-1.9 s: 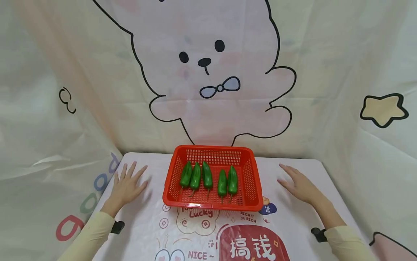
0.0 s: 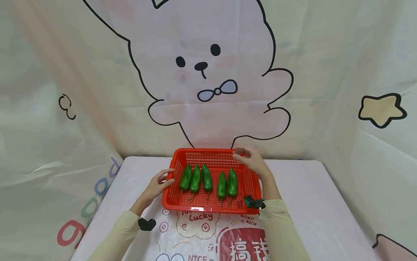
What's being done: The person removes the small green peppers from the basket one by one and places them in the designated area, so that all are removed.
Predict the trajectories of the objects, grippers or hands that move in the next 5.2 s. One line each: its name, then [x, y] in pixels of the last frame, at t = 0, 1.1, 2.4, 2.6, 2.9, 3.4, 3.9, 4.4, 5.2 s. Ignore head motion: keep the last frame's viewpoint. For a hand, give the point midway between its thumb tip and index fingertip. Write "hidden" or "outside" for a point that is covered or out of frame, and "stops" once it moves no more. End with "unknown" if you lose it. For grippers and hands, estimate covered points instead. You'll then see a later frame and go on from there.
small green pepper: [233, 184] [233, 184] [233, 184] [232, 185] [232, 185] [227, 182] [225, 178] [221, 173] [214, 164]
right hand: [237, 153] [230, 162] [229, 172] [230, 173] [229, 171] [227, 168] [226, 164] [224, 160] [222, 154]

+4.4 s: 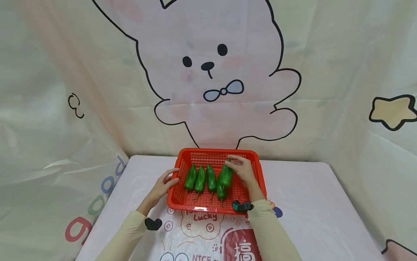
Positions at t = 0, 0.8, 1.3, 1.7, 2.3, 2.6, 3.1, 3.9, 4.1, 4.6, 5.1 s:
small green pepper: [226, 174] [219, 164] [221, 164] [226, 161] [238, 166] [244, 167] [256, 170] [275, 174] [278, 173] stops
right hand: [229, 161] [227, 154] [228, 152] [234, 150] [245, 153] [250, 155] [263, 158] [280, 160] [282, 160] [285, 162] [283, 166]

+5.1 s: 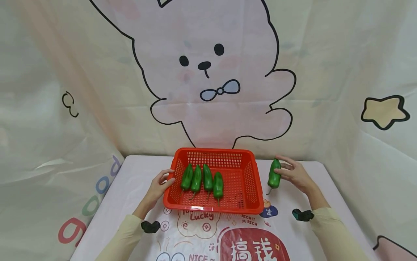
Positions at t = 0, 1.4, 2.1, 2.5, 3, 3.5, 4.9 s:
small green pepper: [275, 175] [266, 180] stops
right hand: [278, 165] [268, 172] [270, 171] [271, 171] [281, 167] [285, 164] [258, 157]

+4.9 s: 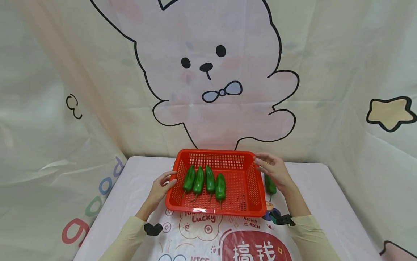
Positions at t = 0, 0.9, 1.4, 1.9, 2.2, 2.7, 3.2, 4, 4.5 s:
right hand: [260, 158] [240, 159] [232, 163] [226, 168] [225, 168] [222, 174] [220, 179] stops

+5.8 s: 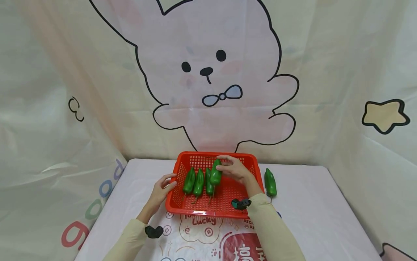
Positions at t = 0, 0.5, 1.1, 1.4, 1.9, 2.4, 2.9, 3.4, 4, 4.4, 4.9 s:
small green pepper: [216, 173] [219, 169] [227, 171] [231, 173] [239, 174] [247, 173] [262, 173] [276, 175] [284, 180] [286, 182] [285, 185]
right hand: [219, 163] [222, 160] [230, 160] [234, 162] [242, 162] [250, 163] [266, 163] [280, 165] [289, 169] [291, 173] [288, 175]

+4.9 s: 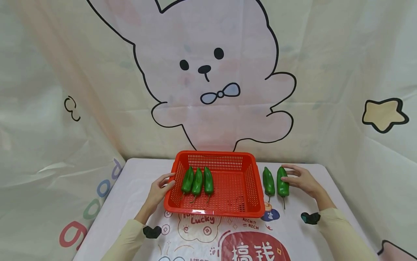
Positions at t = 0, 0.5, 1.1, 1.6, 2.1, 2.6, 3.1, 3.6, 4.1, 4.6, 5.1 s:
right hand: [286, 173] [283, 174] [282, 176] [281, 177] [285, 170] [280, 170] [266, 166] [247, 161] [236, 162] [229, 163] [222, 165]

